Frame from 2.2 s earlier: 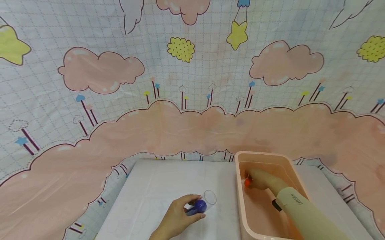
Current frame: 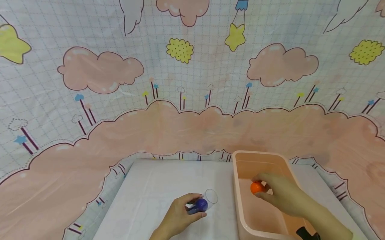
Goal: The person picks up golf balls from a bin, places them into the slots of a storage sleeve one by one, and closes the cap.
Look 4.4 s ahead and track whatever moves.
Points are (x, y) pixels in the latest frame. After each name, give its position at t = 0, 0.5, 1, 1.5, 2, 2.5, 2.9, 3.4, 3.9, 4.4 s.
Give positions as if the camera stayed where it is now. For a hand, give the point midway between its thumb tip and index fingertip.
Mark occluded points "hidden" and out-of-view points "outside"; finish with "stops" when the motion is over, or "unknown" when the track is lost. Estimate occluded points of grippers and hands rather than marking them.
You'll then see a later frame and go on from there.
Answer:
orange golf ball: (256, 188) (250, 192) (245, 194) (232, 194) (226, 194) (218, 196) (209, 199) (190, 200) (181, 203) (181, 203)
clear storage sleeve with blue balls: (202, 204) (203, 205) (204, 205) (206, 204) (207, 205) (207, 205) (202, 206) (189, 205) (181, 209) (182, 208)
right hand: (249, 189) (243, 191) (238, 193) (226, 193) (219, 193) (211, 196) (205, 196) (195, 191) (188, 196) (185, 197)

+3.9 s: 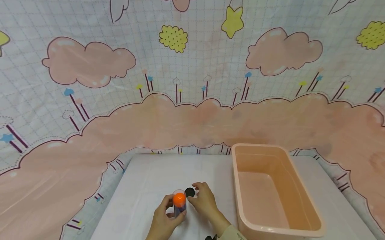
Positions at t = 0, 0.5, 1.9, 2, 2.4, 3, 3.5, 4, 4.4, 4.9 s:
orange golf ball: (179, 199) (179, 199) (187, 200) (188, 200) (191, 200) (197, 202) hidden hidden hidden hidden
clear storage sleeve with blue balls: (179, 205) (180, 204) (187, 205) (188, 205) (192, 206) (196, 206) (195, 208) (195, 206) (194, 202) (189, 198)
round black cap: (190, 193) (190, 192) (202, 191) (203, 192) (199, 192) (201, 197) (199, 198) (200, 196) (199, 192) (192, 188)
left hand: (179, 204) (179, 204) (187, 206) (188, 206) (193, 205) (198, 206) (197, 207) (197, 205) (196, 199) (191, 196)
right hand: (186, 191) (184, 192) (194, 190) (196, 191) (194, 196) (194, 197) (192, 200) (193, 198) (192, 194) (185, 191)

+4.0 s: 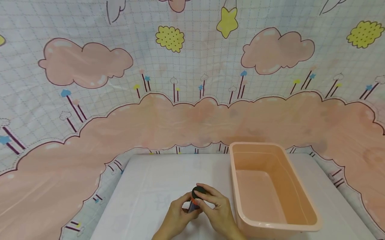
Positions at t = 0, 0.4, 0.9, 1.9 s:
clear storage sleeve with blue balls: (194, 203) (193, 199) (189, 196) (187, 187)
round black cap: (199, 192) (198, 188) (191, 185) (186, 176)
left hand: (196, 203) (195, 196) (191, 194) (188, 184)
right hand: (193, 195) (191, 192) (184, 188) (185, 185)

